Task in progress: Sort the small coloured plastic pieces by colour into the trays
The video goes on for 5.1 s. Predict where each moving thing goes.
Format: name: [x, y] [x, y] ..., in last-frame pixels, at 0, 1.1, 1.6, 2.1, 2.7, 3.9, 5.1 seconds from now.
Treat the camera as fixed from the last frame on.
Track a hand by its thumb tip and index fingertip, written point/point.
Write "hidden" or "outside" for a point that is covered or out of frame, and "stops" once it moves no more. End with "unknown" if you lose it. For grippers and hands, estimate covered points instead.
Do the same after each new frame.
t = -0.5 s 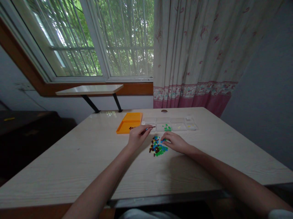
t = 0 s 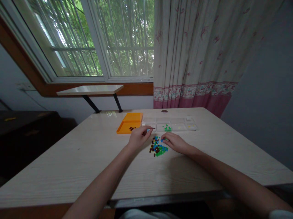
small blue plastic piece: [162, 141] [163, 137] [162, 139] [161, 136] [153, 127] [143, 128] hidden
left hand: [150, 130]/[151, 129] [156, 138]/[156, 135] [161, 141]/[159, 139] [158, 138]/[158, 136] [151, 129]/[150, 127] [141, 126]/[140, 125] [162, 140]/[162, 141]

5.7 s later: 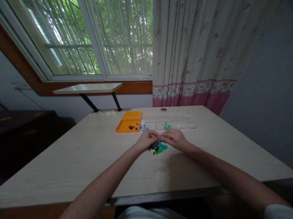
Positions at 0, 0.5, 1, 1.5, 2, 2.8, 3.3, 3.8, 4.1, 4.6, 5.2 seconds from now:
small green plastic piece: hidden [161, 136] [172, 124] [173, 124] [171, 122] hidden hidden hidden hidden hidden hidden
small green plastic piece: hidden hidden hidden hidden hidden hidden [160, 136] [160, 136] [164, 131] [174, 123] [174, 123]
left hand: [161, 137]/[160, 140] [161, 137]/[160, 139] [156, 158]/[159, 154] [156, 155]/[159, 155] [155, 154]/[159, 153] [159, 134]/[158, 137] [160, 135]/[158, 138] [160, 136]/[159, 139] [153, 141]/[153, 144] [146, 147]/[148, 147] [145, 148]/[148, 148]
right hand: [162, 140]/[161, 137] [163, 138]/[162, 136] [174, 126]/[173, 124] [174, 126]/[173, 124] [172, 124]/[171, 122] [163, 136]/[161, 133] [162, 137]/[160, 136] [162, 138]/[160, 136] [166, 133]/[164, 132] [175, 125]/[174, 123] [175, 125]/[174, 123]

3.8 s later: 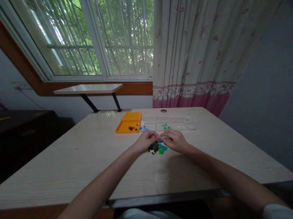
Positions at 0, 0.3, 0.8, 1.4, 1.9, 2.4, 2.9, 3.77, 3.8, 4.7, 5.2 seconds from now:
small green plastic piece: [160, 137] [164, 132] [175, 124] [174, 124] [171, 124] hidden hidden hidden hidden hidden hidden
small brown plastic piece: hidden hidden hidden hidden hidden hidden hidden [160, 139] [160, 139] [151, 123] [152, 124]
left hand: [161, 137]/[159, 140] [154, 142]/[153, 145] [146, 148]/[148, 148] [146, 149]/[148, 149] [146, 150]/[148, 149] [149, 150]/[148, 149] [148, 145]/[150, 145] [159, 142]/[158, 141] [159, 142]/[158, 141] [150, 127]/[149, 124] [150, 127]/[150, 124]
right hand: [162, 139]/[161, 138] [166, 134]/[165, 133] [176, 127]/[175, 125] [176, 126]/[174, 124] [172, 125]/[171, 124] [167, 135]/[166, 135] [164, 142]/[160, 142] [163, 141]/[162, 139] [163, 141]/[162, 139] [167, 140]/[164, 140] [166, 141]/[161, 139]

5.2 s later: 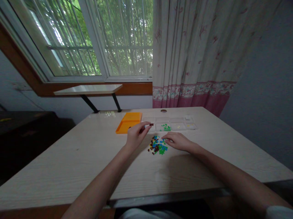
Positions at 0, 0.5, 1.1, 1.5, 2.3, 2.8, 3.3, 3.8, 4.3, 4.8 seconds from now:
small brown plastic piece: [152, 124] [151, 125] [133, 126] hidden hidden hidden hidden hidden hidden hidden
small blue plastic piece: hidden hidden hidden hidden [161, 135] [153, 126] [152, 125] [144, 124] [142, 127] hidden
left hand: [150, 127]/[150, 124] [150, 127]/[150, 125] [133, 124]/[130, 125] [154, 135]/[154, 135] [159, 137]/[159, 135] [152, 129]/[151, 126] [151, 128]/[151, 126] [144, 125]/[143, 124] [141, 125]/[141, 124] [158, 139]/[158, 139]

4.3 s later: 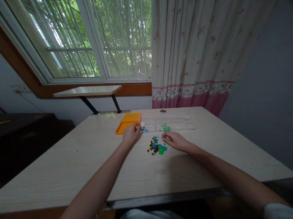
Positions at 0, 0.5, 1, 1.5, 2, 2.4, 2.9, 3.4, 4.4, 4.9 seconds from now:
small blue plastic piece: hidden [162, 137] [161, 140] [161, 139] [154, 129] [153, 127] [151, 126] [143, 127] hidden hidden
left hand: [141, 126]/[140, 125] [157, 140]/[157, 139] [160, 141]/[160, 140] [159, 141]/[159, 139] [153, 132]/[153, 130] [151, 129]/[150, 127] [150, 129]/[150, 126] [142, 127]/[142, 126] [161, 139]/[161, 140] [162, 138]/[161, 139]

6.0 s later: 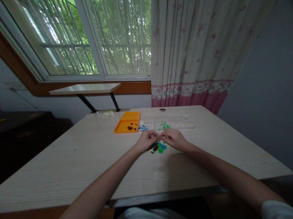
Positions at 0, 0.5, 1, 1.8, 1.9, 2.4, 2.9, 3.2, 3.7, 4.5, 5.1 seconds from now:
small green plastic piece: [160, 136] [160, 136] [160, 136] [166, 130] [166, 130] [170, 126] [171, 126] [170, 125] [169, 124] hidden hidden
left hand: [160, 137]/[160, 138] [160, 137]/[160, 138] [160, 137]/[160, 138] [160, 137]/[159, 138] [160, 137]/[159, 138] [152, 136]/[152, 137] [149, 138]/[149, 139] [149, 138]/[150, 139] [148, 140]/[153, 139] [157, 137]/[157, 138] [160, 136]/[159, 139]
right hand: [162, 137]/[161, 137] [163, 137]/[161, 137] [162, 137]/[162, 137] [162, 138]/[162, 137] [162, 138]/[162, 137] [172, 127]/[171, 128] [173, 126]/[172, 127] [172, 126]/[171, 126] [170, 125]/[169, 124] [162, 137]/[159, 135] [161, 138]/[160, 136]

